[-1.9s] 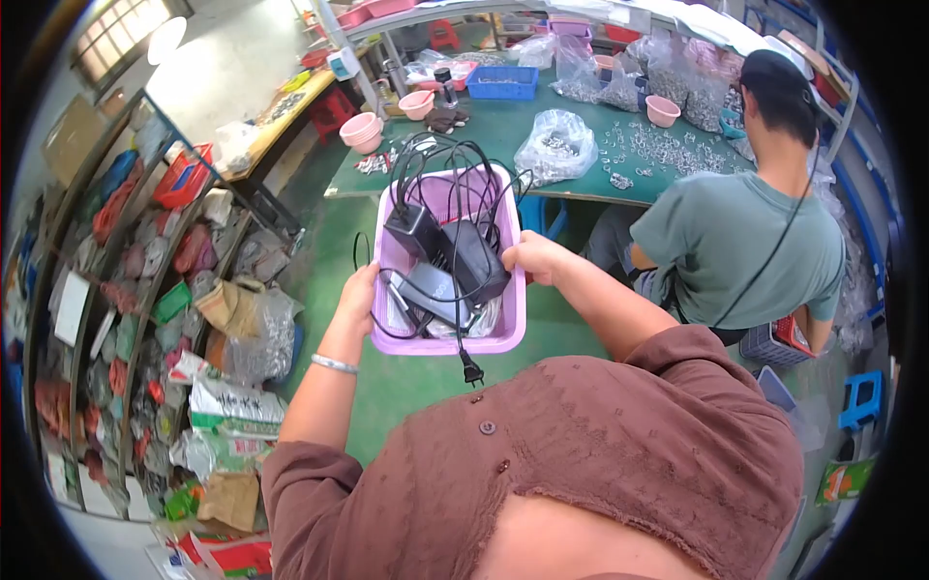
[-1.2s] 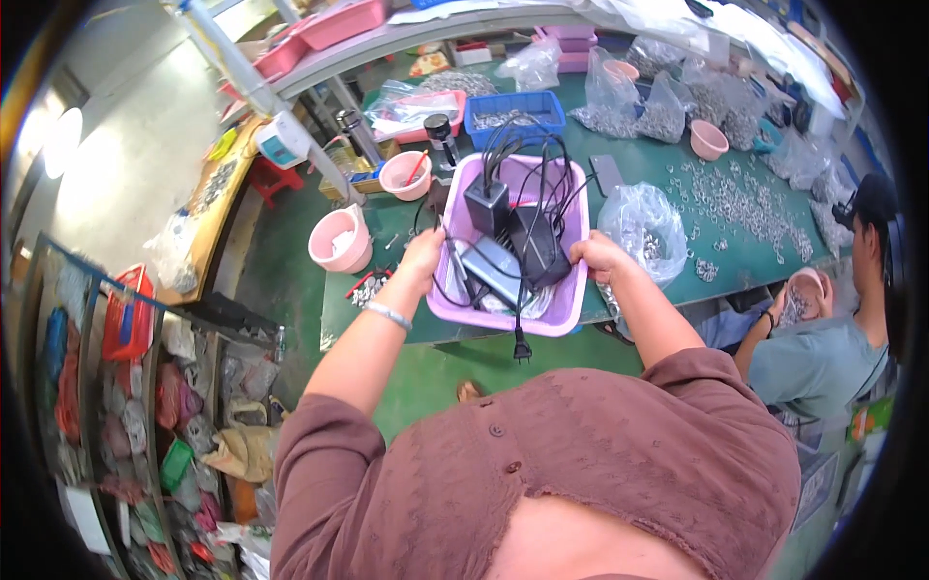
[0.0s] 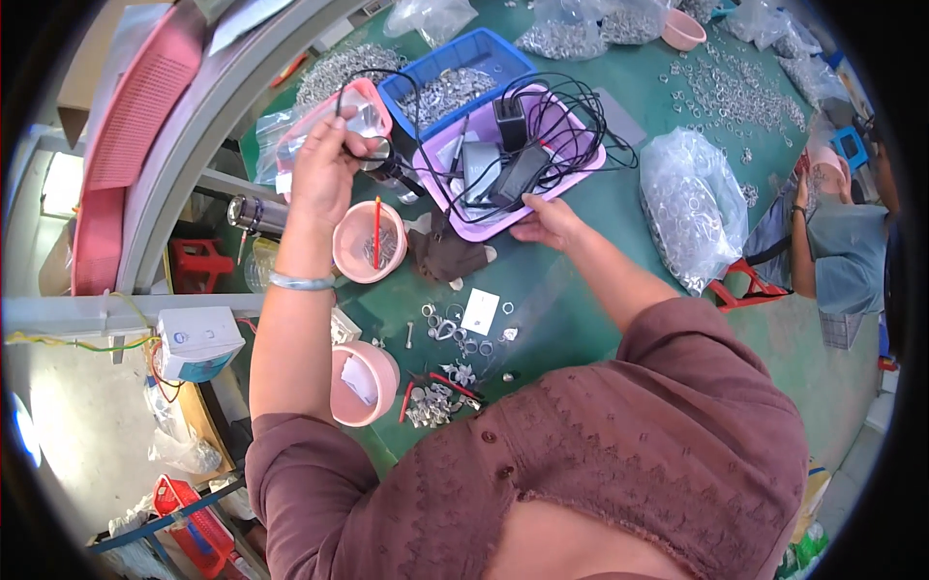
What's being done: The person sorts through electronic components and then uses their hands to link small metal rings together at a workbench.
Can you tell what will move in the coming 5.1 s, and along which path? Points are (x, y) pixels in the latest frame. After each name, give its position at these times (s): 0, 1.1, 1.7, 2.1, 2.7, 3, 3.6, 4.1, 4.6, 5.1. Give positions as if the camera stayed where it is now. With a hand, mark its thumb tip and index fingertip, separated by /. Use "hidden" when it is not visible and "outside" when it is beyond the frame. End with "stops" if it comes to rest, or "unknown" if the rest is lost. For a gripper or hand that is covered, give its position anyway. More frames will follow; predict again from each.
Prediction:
black power cord with plug: (345, 110) (358, 132) (455, 188) (463, 205) (501, 20) (473, 12) (438, 8) (464, 3) outside outside
left hand: (338, 122)/(358, 115) (392, 156)/(376, 135) (420, 217)/(404, 183) (449, 161)/(435, 122) (261, 294)/(256, 263) (266, 372)/(256, 350) (286, 434)/(271, 421) (303, 433)/(290, 423) (307, 439)/(292, 426) (311, 436)/(299, 426)
right hand: (524, 199)/(519, 205) (607, 58)/(594, 58) (469, 212)/(459, 209) (488, 226)/(485, 226) (380, 35)/(371, 38) (327, 29)/(318, 31) (298, 27)/(289, 30) (329, 10)/(322, 9) outside outside

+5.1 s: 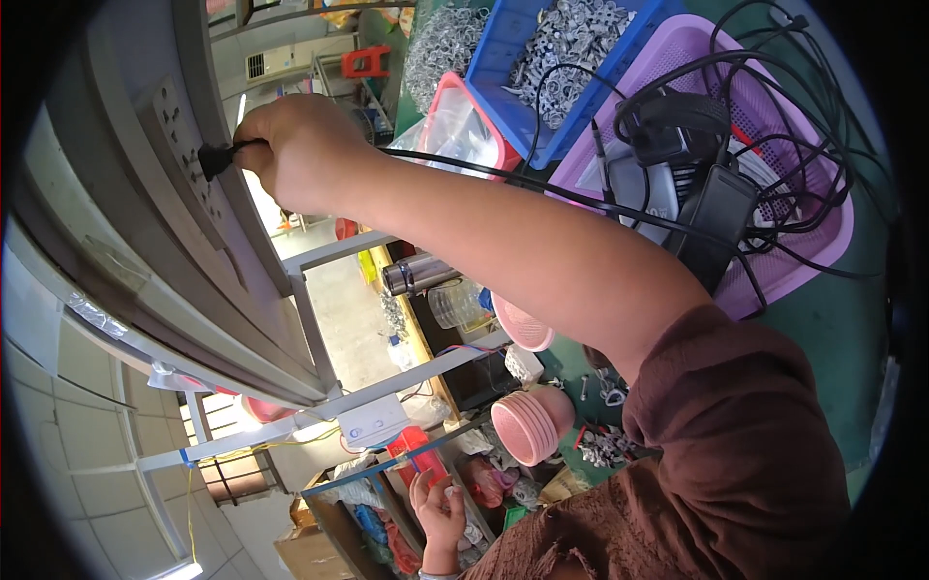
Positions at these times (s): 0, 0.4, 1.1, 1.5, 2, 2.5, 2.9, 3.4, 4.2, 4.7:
black power cord with plug: (218, 158) (220, 160) (214, 154) (213, 149) (338, 168) stops
dark gray power bank with label, display reading 72: (714, 225) (714, 225) (714, 225) (714, 225) (714, 225) (715, 209) (715, 217) (659, 318) (643, 348) (472, 416)
thin black charging cables: (791, 138) (791, 138) (791, 138) (791, 138) (791, 138) (791, 156) (793, 155) (787, 196) (781, 203) (820, 257)
left hand: (457, 490)/(450, 481) (465, 485)/(459, 476) (478, 490)/(475, 482) (488, 495)/(484, 486) (546, 465)/(543, 452) (720, 262)/(677, 200) (705, 249)/(679, 196) (611, 290)/(695, 297) (598, 321)/(692, 323) (442, 381)/(534, 369)
right hand: (247, 158)/(246, 152) (245, 169)/(248, 160) (236, 150)/(238, 145) (240, 148)/(241, 137) (708, 105)/(674, 81) (811, 238)/(798, 219) (820, 231)/(805, 212) (789, 301)/(776, 275) (746, 310)/(756, 294) unknown

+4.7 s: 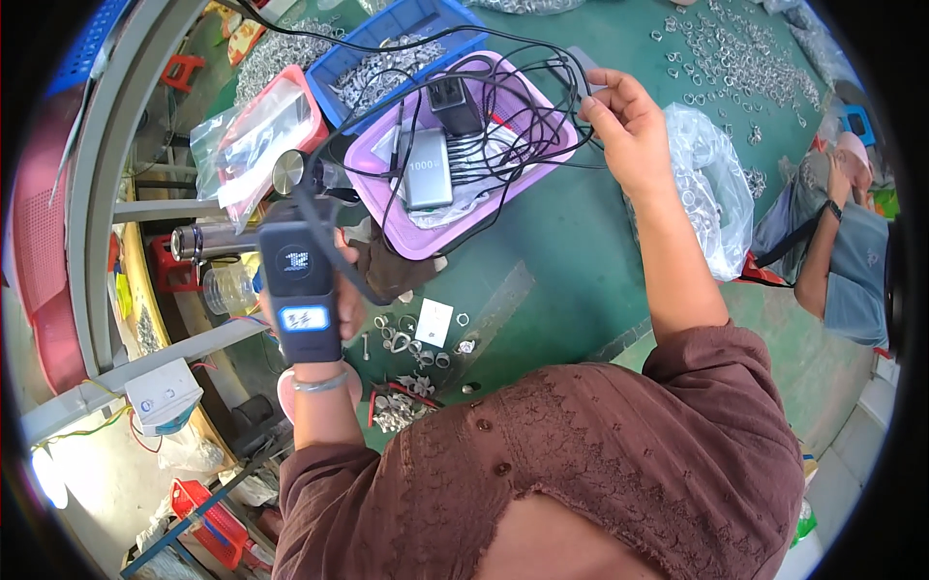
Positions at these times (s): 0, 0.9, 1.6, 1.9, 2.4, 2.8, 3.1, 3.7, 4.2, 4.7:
dark gray power bank with label, display reading 72: (302, 284) (259, 411) (267, 399) (281, 387) (311, 382) (359, 358) (390, 358) (373, 372) (366, 352) (394, 342)
dark gray power bank with strap, display reading 100: (453, 106) (453, 106) (456, 129) (460, 111) (476, 115) (458, 105) (457, 38) (497, 79) (477, 104) (479, 112)
thin black charging cables: (549, 113) (520, 136) (520, 136) (520, 136) (520, 136) (520, 136) (520, 136) (520, 136) (520, 136) (522, 151)
left hand: (261, 273)/(350, 247) (234, 398)/(247, 379) (267, 381)/(272, 367) (244, 397)/(285, 347) (269, 387)/(318, 347) (315, 367)/(350, 328) (344, 372)/(385, 335) (330, 376)/(366, 350) (327, 358)/(364, 327) (352, 346)/(389, 322)
right hand: (585, 101)/(585, 79) (465, 121)/(415, 76) (454, 171)/(438, 109) (434, 156)/(456, 100) (493, 112)/(482, 91) (471, 88)/(459, 80) (482, 28)/(475, 19) (519, 51)/(505, 56) (478, 81)/(481, 73) (533, 129)/(538, 115)

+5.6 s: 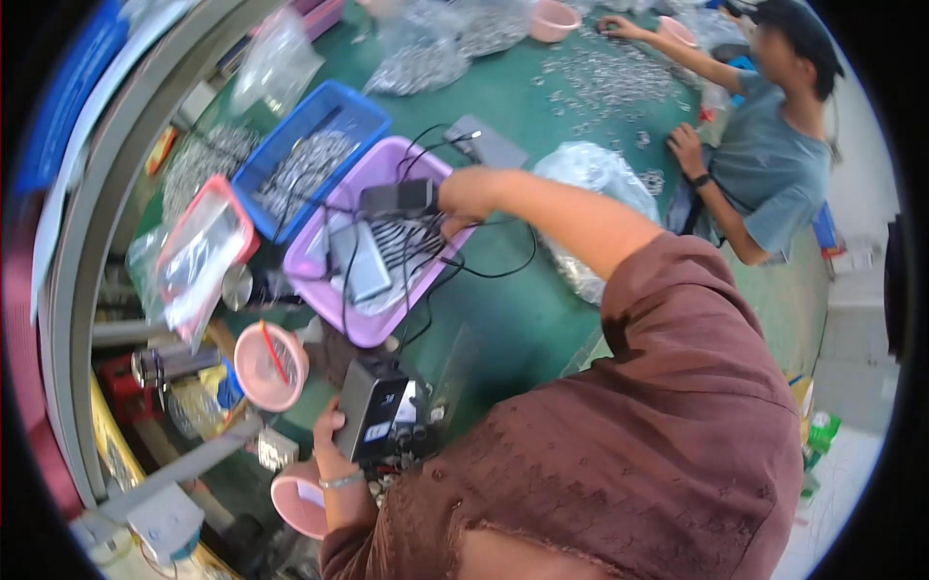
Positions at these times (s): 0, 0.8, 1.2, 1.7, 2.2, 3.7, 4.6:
dark gray power bank with label, display reading 72: (370, 410) (368, 421) (364, 418) (364, 416) (367, 415) (382, 356) (414, 341)
dark gray power bank with strap, display reading 100: (399, 199) (418, 132) (454, 109) (490, 97) (541, 86) (502, 83) (502, 83)
thin black charging cables: (436, 232) (436, 212) stops
left hand: (333, 417)/(350, 395) (335, 429)/(355, 405) (331, 429)/(355, 406) (328, 420)/(352, 401) (332, 421)/(355, 400) (341, 358)/(399, 330) (366, 337)/(425, 318)
right hand: (448, 238)/(454, 217) (443, 113)/(430, 136) (483, 104)/(452, 125) (508, 110)/(466, 110) (559, 101)/(514, 87) (410, 304)/(390, 294) (442, 291)/(433, 289)

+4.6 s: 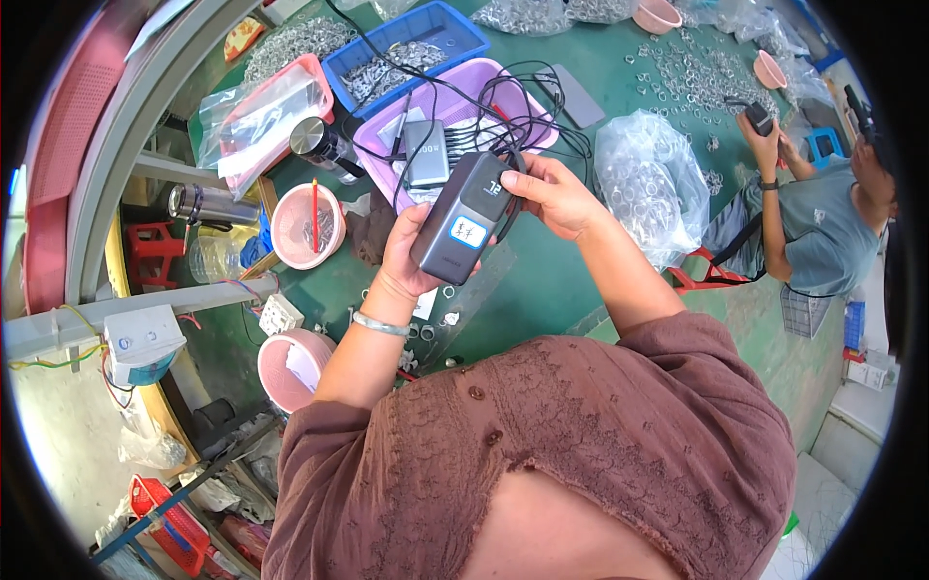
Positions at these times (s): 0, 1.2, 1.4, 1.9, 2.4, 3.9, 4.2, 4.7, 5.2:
dark gray power bank with label, display reading 72: (463, 217) (472, 187) (469, 186) (444, 186) (454, 145) (460, 137) (458, 121) (456, 92) (457, 100)
thin black charging cables: (525, 113) (525, 113) (525, 113) (519, 123) (519, 127) (508, 126) (507, 127) (499, 138) (506, 131)
left hand: (420, 199)/(479, 205) (416, 193)/(458, 187) (416, 194)/(455, 189) (405, 195)/(433, 190) (435, 148)/(447, 147) (439, 170)/(439, 142) (448, 154)/(443, 129) (463, 126)/(451, 106) (468, 141)/(453, 126)
right hand: (506, 174)/(496, 177) (513, 151)/(509, 165) (511, 151)/(505, 166) (496, 154)/(494, 174) (518, 174)/(515, 178) (477, 88)/(488, 94) (469, 73)/(479, 81) (453, 52)/(459, 53) (463, 52)/(474, 53)

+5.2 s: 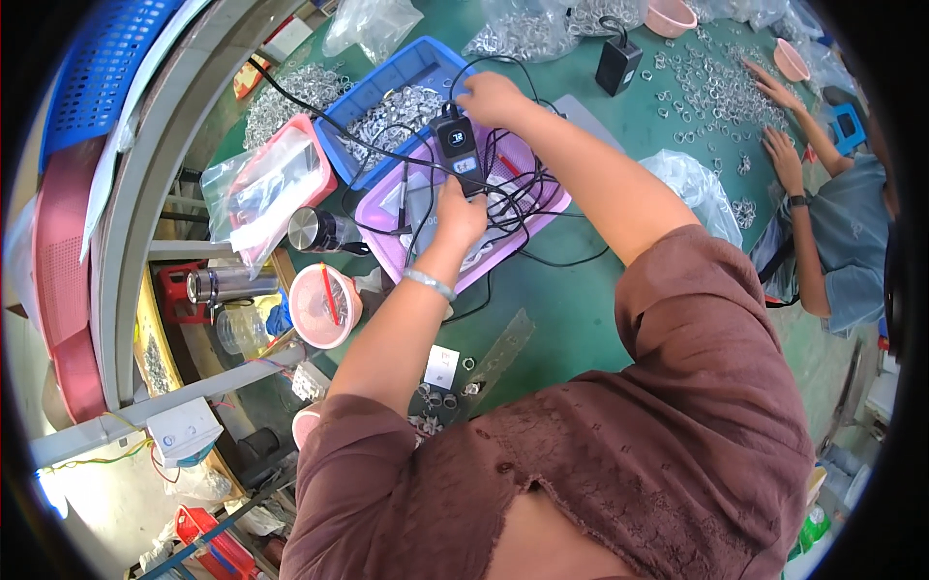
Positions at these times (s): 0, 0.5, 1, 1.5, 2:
left hand: (478, 199)/(461, 180) (449, 363)/(447, 352) (422, 481)/(431, 486) outside (370, 564)/(368, 548)
right hand: (459, 99)/(472, 96) (561, 217)/(557, 206) (462, 434)/(493, 416) (384, 563)/(380, 535) outside

